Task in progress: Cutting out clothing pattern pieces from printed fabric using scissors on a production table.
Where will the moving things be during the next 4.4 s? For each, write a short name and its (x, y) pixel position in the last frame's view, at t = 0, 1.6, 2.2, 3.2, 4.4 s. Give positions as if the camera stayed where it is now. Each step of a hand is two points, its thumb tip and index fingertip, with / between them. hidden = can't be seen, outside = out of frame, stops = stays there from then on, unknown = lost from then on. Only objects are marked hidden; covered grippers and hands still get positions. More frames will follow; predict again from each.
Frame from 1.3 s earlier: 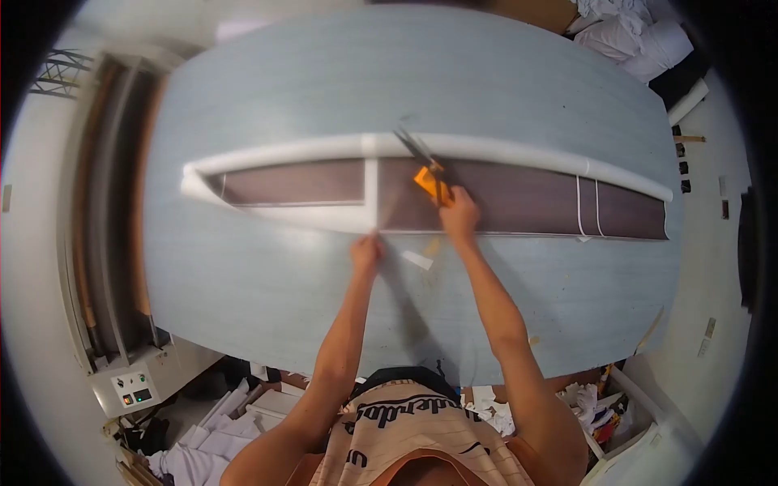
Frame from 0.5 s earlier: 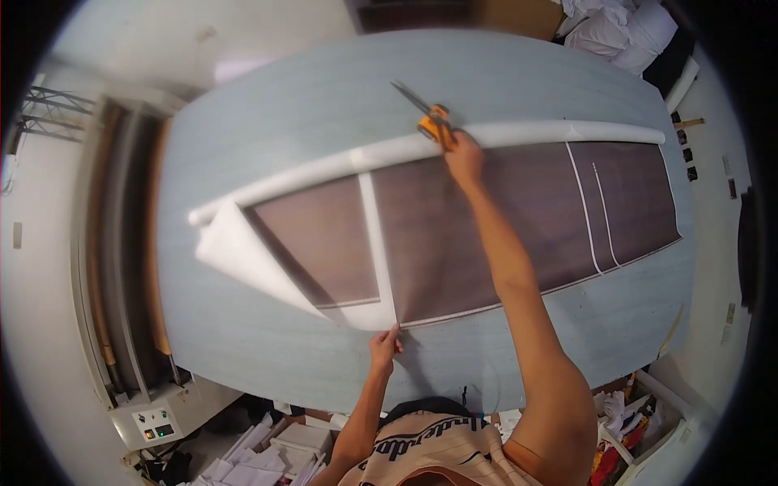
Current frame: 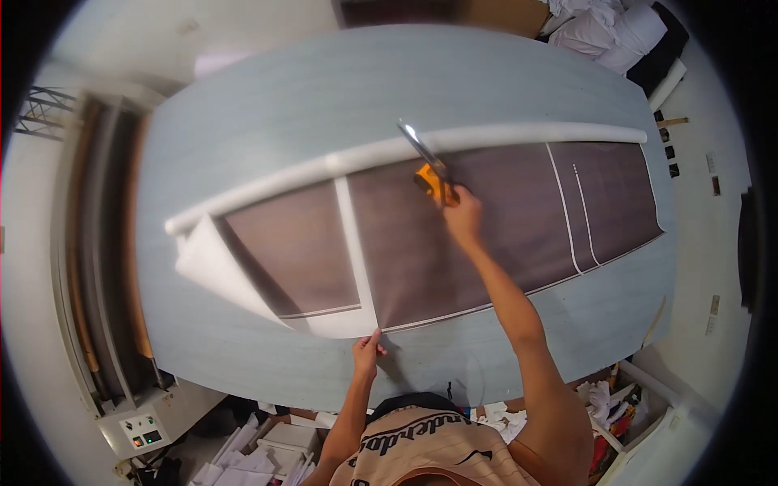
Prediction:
large metal scissors: (429, 158) (440, 48) (455, 26) (483, 57) (601, 237)
orange infrared thermometer gun: (433, 182) (440, 60) (456, 33) (396, 25) (396, 25)
rolled sheet printed with brown jersey panels: (419, 237) (415, 163) (435, 126) (425, 146) (427, 171)
left hand: (377, 330)/(380, 340) (384, 322)/(386, 334) (378, 313)/(382, 321) (363, 313)/(373, 318) (285, 325)/(286, 326)
right hand: (438, 197)/(453, 190) (441, 76)/(451, 75) (457, 48)/(467, 48) (480, 71)/(495, 70) (587, 250)/(596, 254)

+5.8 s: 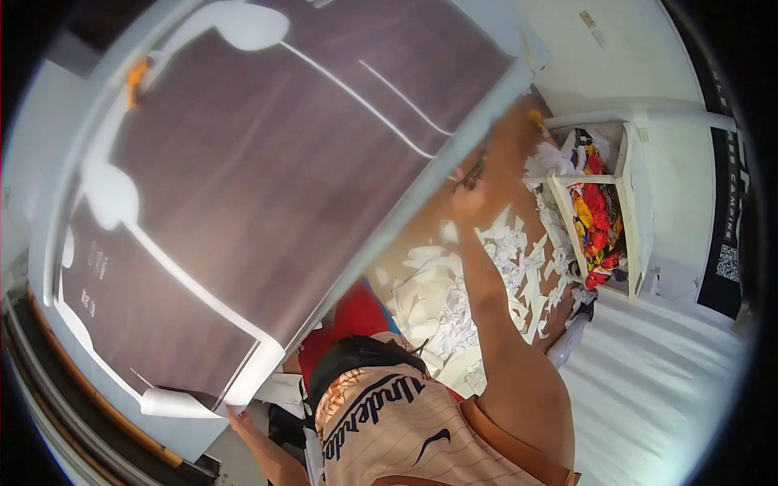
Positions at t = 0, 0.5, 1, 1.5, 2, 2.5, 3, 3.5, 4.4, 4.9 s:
large metal scissors: (475, 173) (470, 178) (405, 325) (323, 380) (306, 379) (300, 376) (301, 373) (285, 366) (260, 361) (237, 342)
rolled sheet printed with brown jersey panels: (255, 182) (265, 197) (227, 240) (230, 268) (240, 285) (244, 300) (248, 303) (243, 301) (229, 303) (214, 297)
left hand: (221, 399)/(225, 395) (215, 413)/(218, 404) (219, 416)/(224, 410) (276, 357)/(279, 359) (278, 360)/(282, 364) (277, 362)/(284, 368) (276, 363)/(283, 372) stops
right hand: (460, 172)/(469, 185) (453, 175)/(460, 176) (410, 329)/(409, 333) (335, 397)/(345, 399) (315, 395)/(326, 394) (309, 396)/(319, 395) (309, 390)/(317, 393) (294, 383)/(301, 383) (271, 380)/(284, 379) (243, 358)/(258, 359)

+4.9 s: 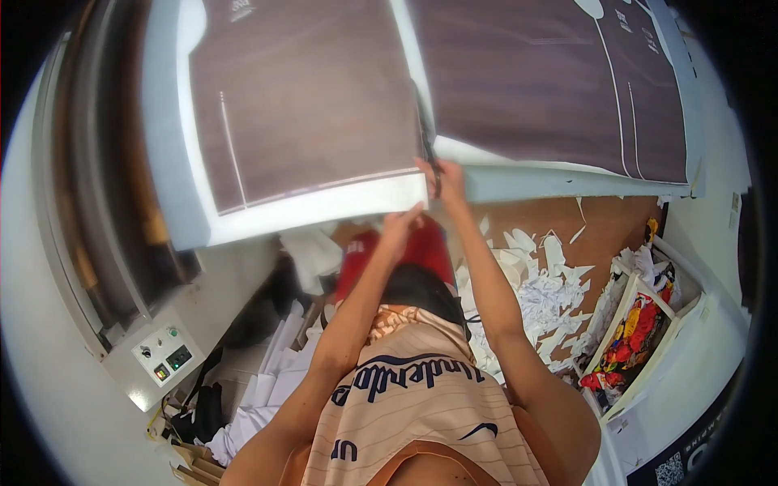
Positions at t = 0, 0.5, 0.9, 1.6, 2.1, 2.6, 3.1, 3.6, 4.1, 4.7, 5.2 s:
large metal scissors: (427, 140) (415, 98) (406, 60) (384, 3) outside (487, 95) (483, 258) (455, 268) (456, 245) stops
rolled sheet printed with brown jersey panels: (438, 85) (430, 59) (421, 40) (396, 27) (387, 24) (427, 16) (455, 50) (458, 112) (451, 119) (458, 121) (459, 129)
left hand: (420, 203)/(420, 209) (419, 204)/(419, 211) (418, 203)/(418, 209) (417, 201)/(418, 206) (412, 200)/(415, 206) (420, 154)/(413, 157) (440, 165)/(439, 148) (442, 195)/(440, 193) (439, 211)/(440, 208) stops
right hand: (416, 160)/(427, 176) (403, 114)/(419, 132) (399, 74)/(407, 89) (382, 11)/(388, 22) outside/(396, 10) (472, 113)/(477, 128) (466, 278)/(466, 285) (443, 293)/(445, 298) (450, 275)/(452, 280) (446, 268)/(451, 273) (447, 267)/(449, 272)

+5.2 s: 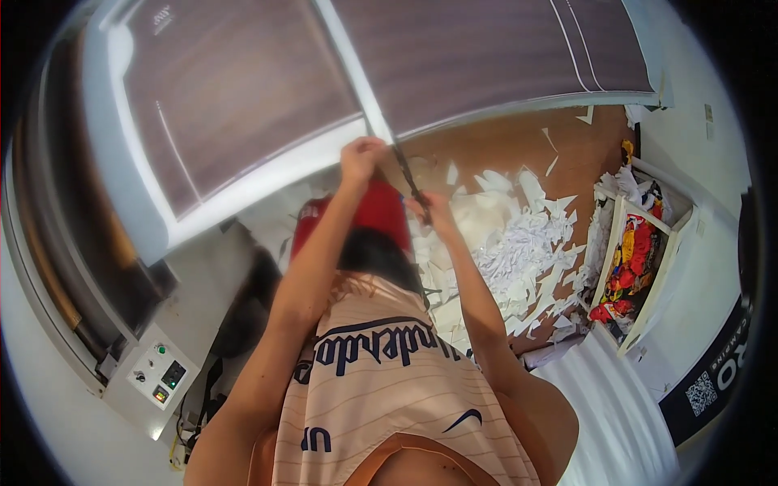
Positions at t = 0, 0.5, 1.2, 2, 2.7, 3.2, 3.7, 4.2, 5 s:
large metal scissors: (407, 174) (399, 158) (393, 147) (370, 84) (345, 31) (325, 3) outside outside outside
rolled sheet printed with brown jersey panels: (383, 61) (375, 60) (370, 41) (355, 26) (333, 11) (315, 4) outside outside outside
left hand: (381, 147)/(380, 144) (379, 147)/(378, 145) (374, 150)/(374, 145) (374, 147)/(373, 146) (376, 147)/(376, 145) (372, 146)/(374, 144) (371, 143)/(372, 142) (369, 142)/(372, 139) (346, 140)/(342, 136)
right hand: (406, 200)/(411, 206) (397, 180)/(402, 186) (397, 166)/(391, 172) (361, 103)/(378, 115) (334, 43)/(351, 56) (332, 14)/(324, 19) outside outside outside

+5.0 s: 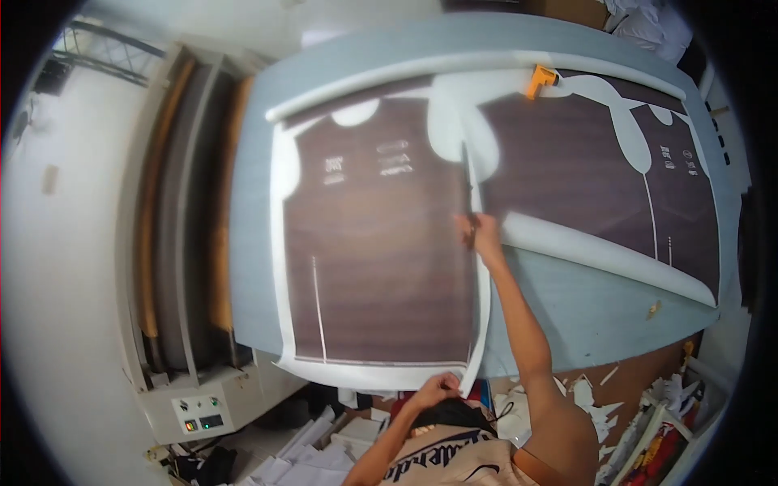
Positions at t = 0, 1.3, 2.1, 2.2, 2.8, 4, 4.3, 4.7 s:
large metal scissors: (469, 200) (507, 379) (506, 370) (505, 370) (493, 371) (409, 378) (393, 377) (370, 378)
rolled sheet printed with brown jersey panels: (438, 207) (433, 285) (441, 280) (440, 281) (432, 277) (383, 288) (376, 290) (368, 295)
long white margin strip: hidden (382, 373) (414, 377) (414, 377) (408, 379) (379, 376) (373, 376) (366, 377)
left hand: (459, 393)/(458, 390) (468, 375)/(467, 375) (480, 374)/(478, 371) (480, 375)/(478, 372) (480, 375)/(478, 371) (479, 381)/(476, 376) stops
right hand: (456, 218)/(464, 230) (524, 394)/(541, 390) (522, 380)/(531, 376) (522, 380)/(531, 375) (507, 381)/(519, 373) (423, 389)/(438, 380) (407, 388)/(419, 382) (381, 389)/(393, 383)

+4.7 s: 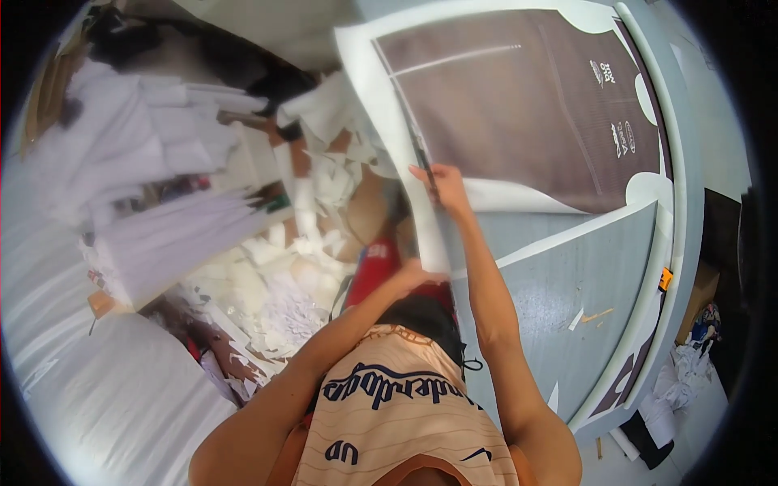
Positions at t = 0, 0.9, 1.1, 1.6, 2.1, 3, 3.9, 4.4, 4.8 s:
large metal scissors: (419, 151) (394, 95) (382, 76) (423, 98) (541, 230) (525, 259) (313, 89) (350, 41) (344, 44)
rolled sheet printed with brown jersey panels: (541, 134) (531, 113) (526, 104) (587, 101) (612, 153) (565, 130) (517, 54) (481, 54) (472, 51)
long white margin strip: (391, 140) (388, 138) (380, 135) (322, 124) hidden hidden hidden hidden hidden
left hand: (445, 277)/(445, 272) (429, 278)/(431, 273) (424, 278)/(426, 273) (312, 227)/(310, 230) (441, 145)/(419, 142) (395, 25)/outside (378, 32)/(375, 37) (378, 34)/(378, 41) (378, 37)/(378, 44)
right hand: (411, 171)/(424, 183) (385, 110)/(399, 124) (375, 91)/(386, 105) (411, 116)/(421, 132) (523, 232)/(515, 248) (507, 272)/(502, 287) (301, 83)/(292, 100) (320, 43)/(310, 55) (321, 45)/(312, 55)

